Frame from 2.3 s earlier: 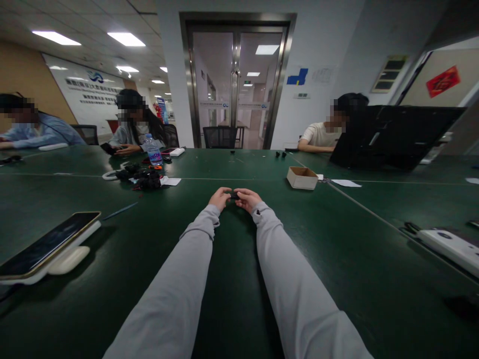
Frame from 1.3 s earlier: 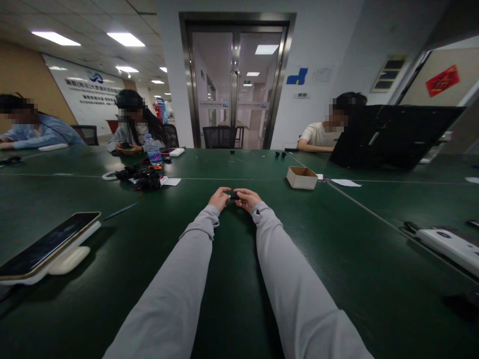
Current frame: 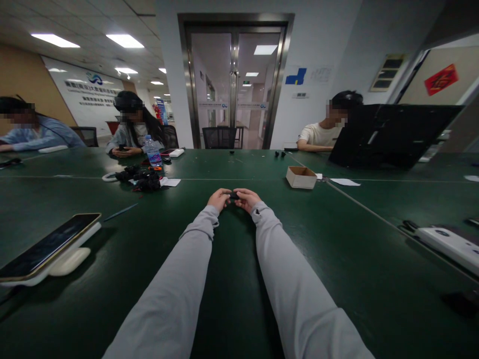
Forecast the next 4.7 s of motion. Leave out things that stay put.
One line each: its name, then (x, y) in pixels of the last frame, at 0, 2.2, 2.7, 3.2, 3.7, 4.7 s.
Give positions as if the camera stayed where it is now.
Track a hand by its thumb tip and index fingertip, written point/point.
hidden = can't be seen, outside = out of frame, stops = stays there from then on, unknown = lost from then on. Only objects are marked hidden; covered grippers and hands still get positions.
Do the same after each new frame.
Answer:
small black plastic mount with screw: (234, 195) hidden hidden (31, 312) stops
small black plastic mount with screw: (460, 302) outside (474, 303) (294, 237) (233, 208) (231, 210)
right hand: (236, 194)/(235, 191) outside/(469, 278) (440, 294)/(429, 280) (286, 244)/(283, 236) (227, 215)/(230, 211) (233, 208)/(234, 200)

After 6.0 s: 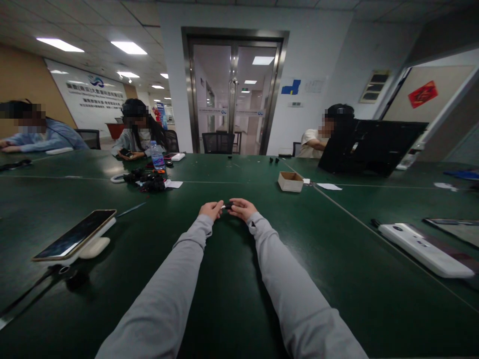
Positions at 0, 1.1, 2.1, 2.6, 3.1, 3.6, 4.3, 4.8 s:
left hand: (223, 201)/(221, 213) (224, 204)/(223, 201) stops

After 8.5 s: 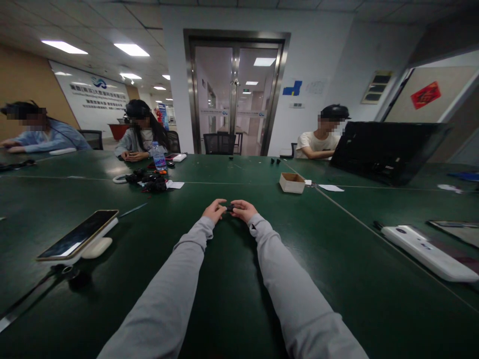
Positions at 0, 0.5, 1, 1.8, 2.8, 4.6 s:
small black plastic mount with screw: (79, 278) (79, 278) (79, 278) (79, 278) (79, 278) (84, 263)
small black plastic mount with screw: (230, 207) (229, 207) (229, 207) (230, 206) (227, 210) (384, 271)
left hand: (225, 207)/(226, 202) (224, 209)/(226, 202) (223, 205)/(225, 204) (225, 211)/(226, 203) (226, 206)/(224, 207) (98, 256)/(100, 258)
right hand: (231, 211)/(232, 203) (231, 211)/(232, 203) (231, 211)/(232, 204) (231, 210)/(232, 203) (226, 220)/(228, 212) (385, 266)/(380, 260)

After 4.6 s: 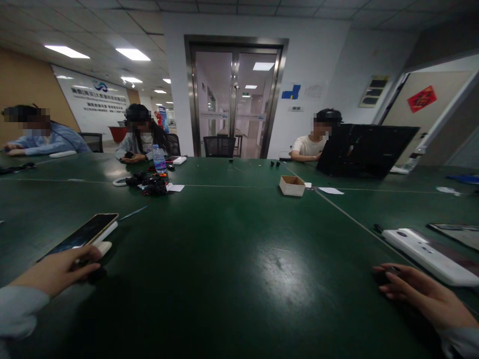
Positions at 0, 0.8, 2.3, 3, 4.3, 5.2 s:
small black plastic mount with screw: (84, 267) (174, 226) (229, 207) stops
left hand: (98, 260)/(99, 262) (181, 228)/(179, 227) (224, 206)/(224, 204) (222, 205)/(222, 206) (223, 203)/(221, 209) (227, 208)/(225, 204)
right hand: (388, 271)/(382, 265) (395, 237)/(425, 220) (230, 208)/(234, 203) stops

